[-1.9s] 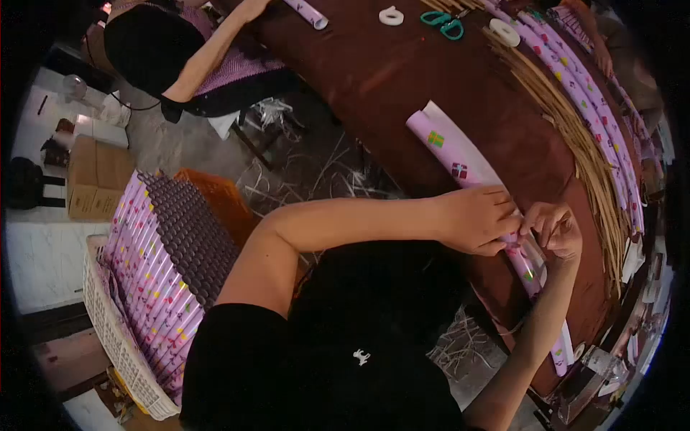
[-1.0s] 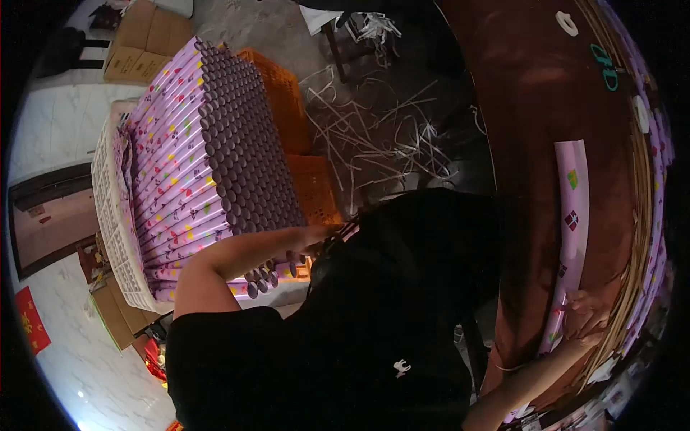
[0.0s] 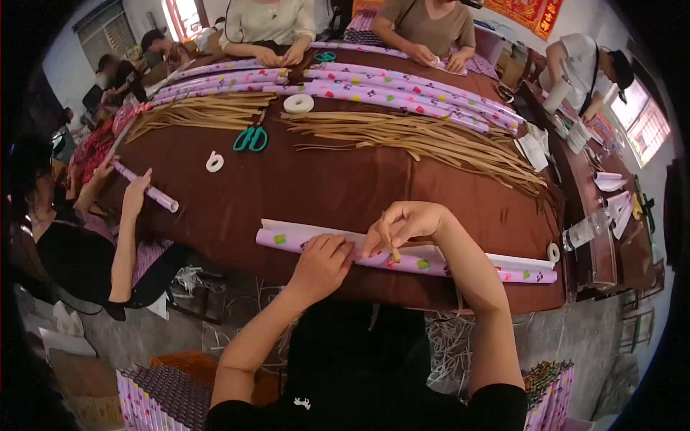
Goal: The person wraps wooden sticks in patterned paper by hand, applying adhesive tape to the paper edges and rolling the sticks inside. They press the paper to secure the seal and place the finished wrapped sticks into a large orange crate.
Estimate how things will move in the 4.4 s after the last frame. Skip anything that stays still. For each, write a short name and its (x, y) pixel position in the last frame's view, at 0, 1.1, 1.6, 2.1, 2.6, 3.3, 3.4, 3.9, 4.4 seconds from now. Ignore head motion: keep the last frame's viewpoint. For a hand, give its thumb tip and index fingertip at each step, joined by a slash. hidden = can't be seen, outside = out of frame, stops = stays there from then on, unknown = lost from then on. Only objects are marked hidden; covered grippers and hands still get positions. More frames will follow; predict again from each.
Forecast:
purple patterned wrapping paper roll: (403, 260) (380, 257) stops
long thin tan strip: (397, 256) (353, 287) (380, 286) (356, 284) (364, 284) (371, 285) stops
left hand: (349, 259)/(350, 245) (349, 264)/(349, 244) (289, 249)/(282, 235) (252, 229)/(249, 225) (256, 225)/(255, 225) stops
right hand: (392, 245)/(391, 247) (304, 207)/(305, 208) (304, 229)/(301, 229) (305, 239)/(298, 228) (305, 236)/(306, 232) (309, 234)/(310, 229) (308, 233)/(310, 228) (310, 234)/(308, 230) (310, 235)/(301, 230)

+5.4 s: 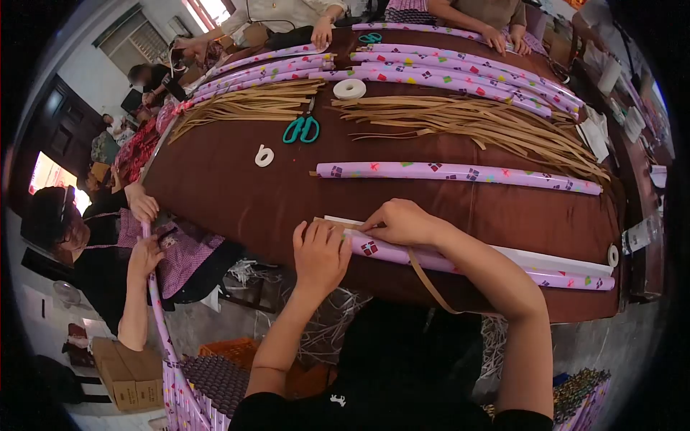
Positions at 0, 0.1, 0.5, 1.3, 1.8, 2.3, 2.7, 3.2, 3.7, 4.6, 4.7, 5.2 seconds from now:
purple patterned wrapping paper roll: (447, 262) (447, 262) (451, 262) (473, 265) (475, 266) (462, 263) (457, 264) (489, 270) (503, 273) (481, 277) (493, 277) (502, 278)
long thin tan strip: (430, 287) (430, 287) (420, 290) (465, 251) (467, 250) (462, 248) (457, 247) (486, 253) (526, 256) (508, 265) (504, 265) (491, 262)
left hand: (349, 242)/(340, 230) (352, 239)/(344, 227) (363, 245)/(355, 230) (363, 246)/(353, 231) (363, 247)/(355, 230) (368, 247)/(356, 232) (415, 261)/(406, 242) (461, 269)/(455, 249) (457, 271)/(452, 249) unknown
right hand: (372, 235)/(363, 230) (373, 234)/(367, 230) (393, 236)/(389, 225) (478, 255)/(493, 257) (476, 254)/(493, 257) (475, 255)/(496, 253) (476, 253)/(499, 252) (497, 256)/(516, 257) (621, 277)/(622, 285) (603, 273)/(608, 277) (602, 277)/(608, 277) (623, 283)/(629, 280)

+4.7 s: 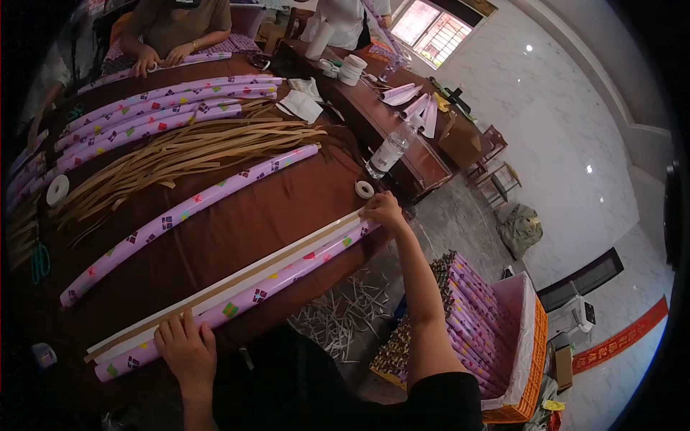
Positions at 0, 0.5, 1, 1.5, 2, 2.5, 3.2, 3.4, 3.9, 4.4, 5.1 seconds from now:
purple patterned wrapping paper roll: (248, 296) (250, 296) (245, 300) (241, 304) (245, 303) (221, 310) (228, 306) (231, 304) (225, 308) (218, 310) (226, 309)
long thin tan strip: (241, 284) (227, 292) (227, 292) (227, 292) (227, 292) (227, 292) (227, 292) (227, 292) (227, 292) (227, 292) (220, 299)
left hand: (201, 325)/(183, 311) (204, 328)/(183, 310) (203, 345)/(183, 322) (188, 354)/(172, 331) (207, 349)/(189, 323) (194, 341)/(183, 322) (199, 342)/(190, 322) (198, 340)/(188, 322) (197, 341)/(187, 323) stops
right hand: (366, 212)/(372, 208) (392, 202)/(398, 195) (279, 297)/(266, 282) (272, 298)/(269, 284) (266, 304)/(266, 282) (261, 300)/(263, 280) (260, 298)/(262, 276) (261, 303)/(260, 276) (262, 305)/(263, 281) (262, 301)/(263, 280) (230, 296)/(228, 284)

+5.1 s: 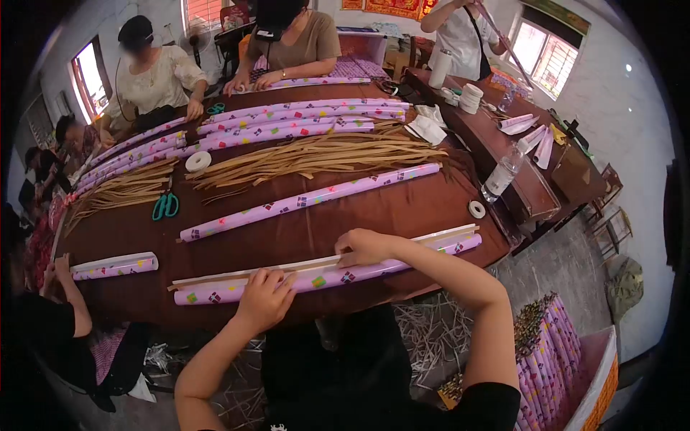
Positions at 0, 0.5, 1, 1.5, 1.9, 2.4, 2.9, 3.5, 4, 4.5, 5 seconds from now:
purple patterned wrapping paper roll: (332, 275) (328, 279) (322, 288) (348, 286) (361, 284) (364, 286) (369, 283) (366, 278) (343, 283) stops
left hand: (293, 293)/(295, 276) (292, 296)/(294, 279) (289, 295)/(296, 271) (287, 306)/(304, 280) (288, 302)/(303, 282) unknown
right hand: (339, 267)/(340, 259) (347, 274)/(343, 267) (357, 286)/(339, 283) (358, 298)/(339, 284) (381, 293)/(382, 271) (498, 254)/(498, 255) (489, 248)/(485, 253) (486, 241)/(483, 249) (485, 242)/(483, 251) (493, 251)/(501, 258) (369, 301)/(363, 269)

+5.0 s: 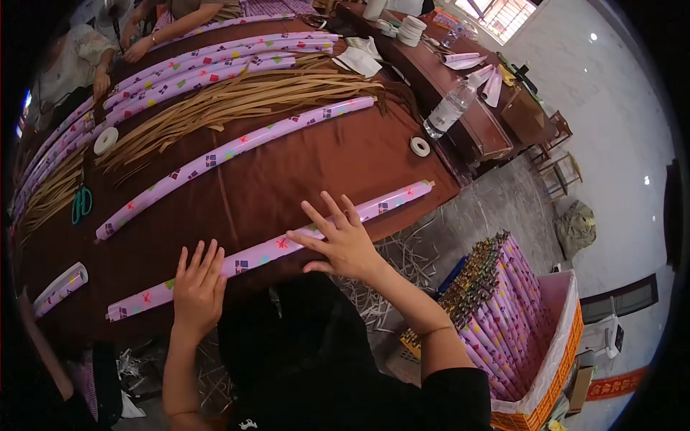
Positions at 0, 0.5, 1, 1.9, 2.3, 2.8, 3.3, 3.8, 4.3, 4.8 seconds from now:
purple patterned wrapping paper roll: (272, 249) (287, 243) (300, 237) (290, 237) stops
left hand: (222, 276)/(220, 250) (290, 242)/(270, 213) (285, 242)/(268, 211) (283, 238)/(267, 208) (282, 236)/(267, 207) unknown
right hand: (304, 269)/(290, 233) (304, 274)/(288, 239) (386, 221)/(401, 188) (406, 201)/(415, 178) (395, 195)/(412, 172) (401, 198)/(420, 171) (440, 196)/(452, 182) (428, 191)/(433, 184) stops

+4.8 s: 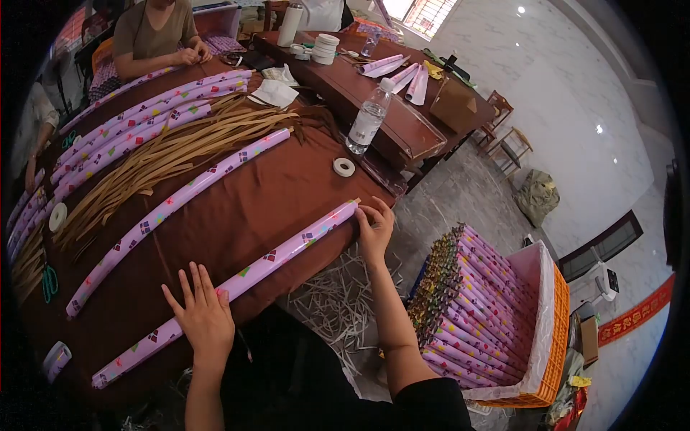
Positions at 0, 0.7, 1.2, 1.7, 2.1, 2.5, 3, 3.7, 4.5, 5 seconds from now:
purple patterned wrapping paper roll: (233, 284) (224, 292) (227, 290) (214, 298) (193, 313) (174, 330) (163, 335) (163, 323) (45, 264) (60, 211)
right hand: (358, 211)/(361, 208) (358, 203)/(355, 204) (362, 202)/(356, 201) (355, 210)/(371, 196) (233, 314)/(227, 292) (225, 313)/(215, 291) (219, 309)/(207, 287) (226, 289)/(205, 275) (78, 282)/(59, 224) (42, 229)/(51, 184)

